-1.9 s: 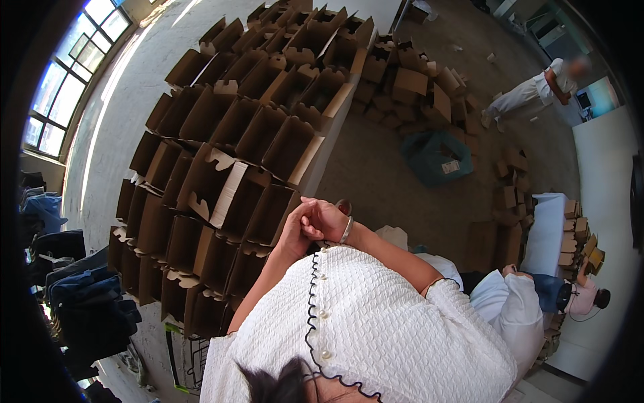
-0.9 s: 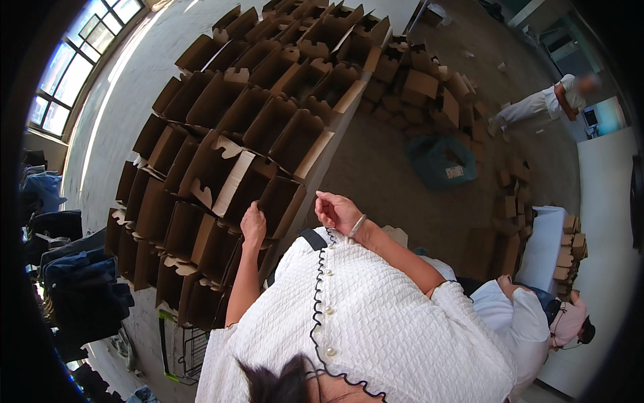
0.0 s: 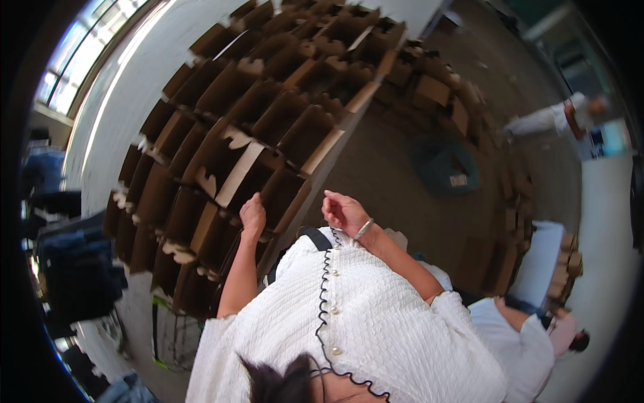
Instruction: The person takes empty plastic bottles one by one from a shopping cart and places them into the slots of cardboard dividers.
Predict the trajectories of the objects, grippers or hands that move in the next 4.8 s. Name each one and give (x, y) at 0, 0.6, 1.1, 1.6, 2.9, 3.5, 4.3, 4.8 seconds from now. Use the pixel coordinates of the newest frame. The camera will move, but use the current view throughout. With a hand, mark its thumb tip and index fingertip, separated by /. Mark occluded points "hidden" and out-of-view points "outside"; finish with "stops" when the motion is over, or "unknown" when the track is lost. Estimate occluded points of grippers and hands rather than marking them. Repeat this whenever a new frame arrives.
clear plastic bottle with green cap: hidden hidden hidden hidden hidden hidden (246, 340) (209, 358)
left hand: (257, 203)/(259, 199) (271, 197)/(266, 182) (291, 242)/(283, 234) (299, 241)/(291, 233) (286, 237)/(278, 233) (266, 317)/(258, 317) (244, 331)/(246, 343) (200, 359)/(201, 359)
right hand: (329, 191)/(330, 208) (313, 153)/(320, 167) (262, 96)/(259, 89) (257, 102)/(251, 104) (248, 83)/(242, 85) (205, 116)/(194, 118) (226, 329)/(225, 331) (224, 348)/(194, 345)

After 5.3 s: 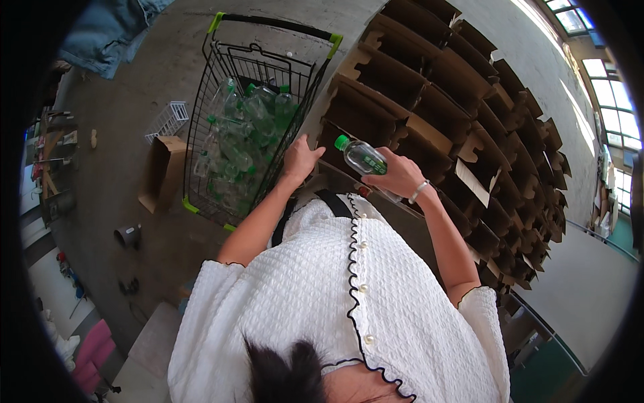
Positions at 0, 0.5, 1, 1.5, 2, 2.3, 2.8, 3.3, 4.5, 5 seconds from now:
clear plastic bottle with green cap: (366, 161) (328, 146) hidden hidden hidden hidden hidden hidden hidden hidden
clear plastic bottle with green cap: hidden hidden hidden hidden hidden hidden hidden (258, 114) (301, 116) (387, 150)
left hand: (319, 145)/(306, 138) (311, 149)/(305, 153) (309, 152)/(301, 156) (312, 145)/(309, 135) (327, 166)/(322, 144) (327, 153)/(323, 120) (315, 151)/(314, 145) (275, 131)/(259, 122) (298, 148)/(277, 131) (335, 103)/(323, 100)
right hand: (366, 180)/(378, 156) (325, 156)/(341, 154) (342, 158)/(342, 149) (348, 162)/(351, 153) (355, 184)/(365, 163) (360, 174)/(370, 151) (359, 171)/(363, 164) (360, 167)/(359, 160) (315, 162)/(288, 120) (390, 177)/(405, 150)

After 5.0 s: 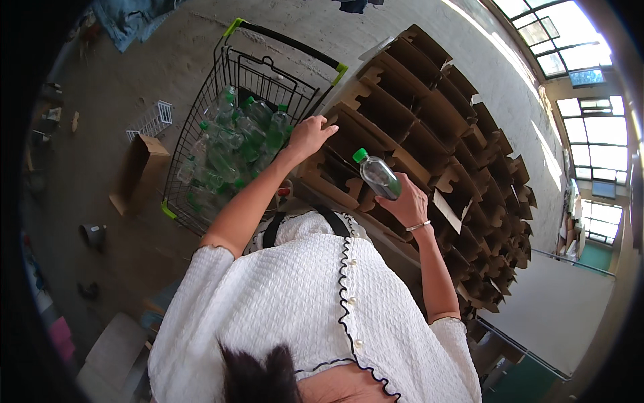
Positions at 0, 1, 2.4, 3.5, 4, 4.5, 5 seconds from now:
clear plastic bottle with green cap: (378, 175) (333, 149) hidden hidden hidden hidden hidden
left hand: (334, 127)/(323, 123) (316, 141)/(306, 149) (326, 144)/(327, 126) (322, 137)/(323, 128) (276, 165)/(273, 151) (246, 169)/(225, 183) (218, 161)/(226, 167)
right hand: (380, 199)/(395, 176) (347, 150)/(344, 142) (358, 168)/(358, 168) (357, 153)/(358, 148) (359, 162)/(366, 146) (376, 171)/(380, 151) (360, 168)/(367, 155)

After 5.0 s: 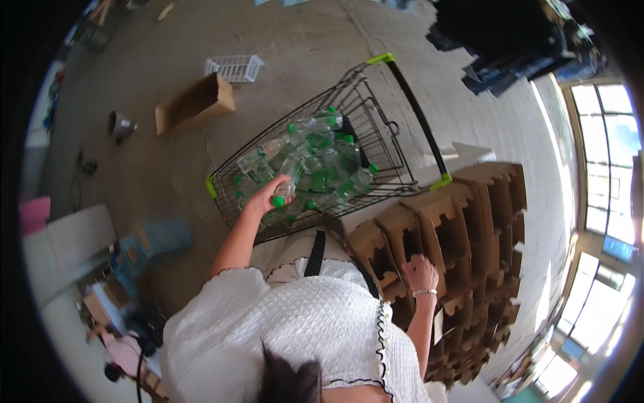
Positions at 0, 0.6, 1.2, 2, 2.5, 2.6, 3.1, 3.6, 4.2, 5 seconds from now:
clear plastic bottle with green cap: (288, 178) (399, 268) (449, 283) hidden hidden hidden hidden hidden hidden hidden
left hand: (288, 178)/(291, 187) (422, 257)/(397, 262) (430, 191)/(425, 187) (422, 190)/(418, 191) (437, 206)/(434, 194) (439, 216)/(435, 196) (412, 237)/(433, 214) (433, 211)/(459, 197) (422, 207)/(431, 202) (318, 160)/(295, 162)
right hand: (404, 267)/(415, 258) (399, 281)/(423, 265) (433, 294)/(453, 291) (422, 216)/(425, 208) (418, 222)/(417, 220) (423, 229)/(424, 227) (426, 254)/(448, 249) (435, 244)/(448, 245) (435, 243)/(443, 239) (444, 256)/(453, 247)

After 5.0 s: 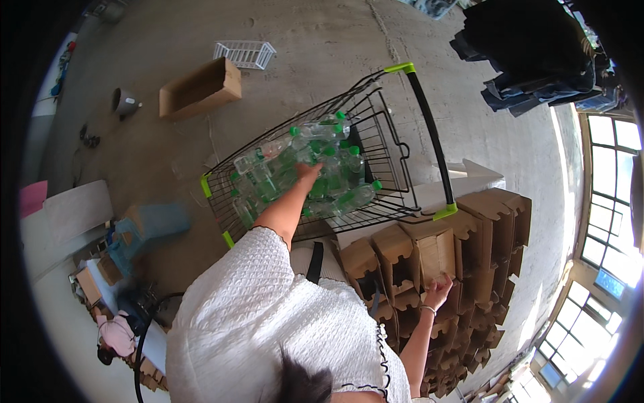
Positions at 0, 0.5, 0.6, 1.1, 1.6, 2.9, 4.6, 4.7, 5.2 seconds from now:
clear plastic bottle with green cap: (308, 158) (314, 181) (323, 187) (418, 275) (431, 323) (440, 224) hidden hidden hidden
brown cardboard box with flaps: (471, 240) (471, 240) (471, 240) (471, 240) (469, 246) (449, 233) (455, 232) (453, 231) (454, 225)
left hand: (320, 163)/(296, 161) (310, 168)/(324, 176) (315, 183)/(336, 195) (392, 296)/(405, 274) (463, 266)/(467, 258) (443, 244)/(458, 216) (450, 226)/(465, 219) (450, 226)/(460, 220) (381, 251)/(394, 247)
right hand: (434, 282)/(445, 274) (430, 277)/(443, 271) (428, 277)/(442, 270) (412, 293)/(421, 272) (427, 329)/(429, 314) (439, 238)/(450, 224) (454, 260)/(469, 255) (453, 259)/(464, 253) (454, 251)/(452, 250)

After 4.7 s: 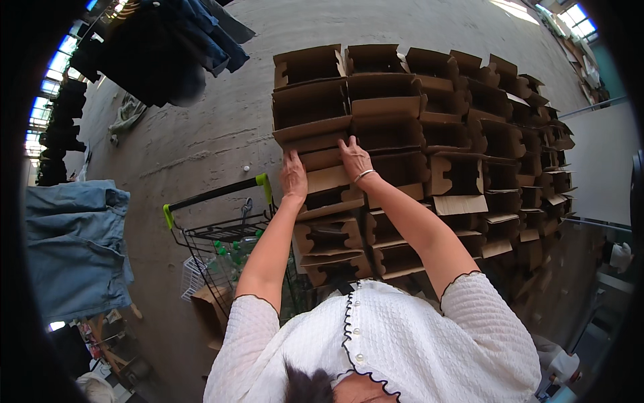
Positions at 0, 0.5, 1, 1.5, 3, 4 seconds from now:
clear plastic bottle with green cap: hidden hidden hidden (273, 239) (330, 124) (312, 132)
left hand: (300, 164)/(294, 152) (287, 264)/(282, 254) (279, 270)/(272, 264) (285, 237)/(271, 233) (277, 123)/(264, 116) (275, 126)/(278, 127)
right hand: (346, 153)/(341, 139) (341, 149)/(342, 149) (356, 145)/(346, 137) (346, 172)/(338, 161) (338, 148)/(346, 117) (324, 129)/(325, 126)

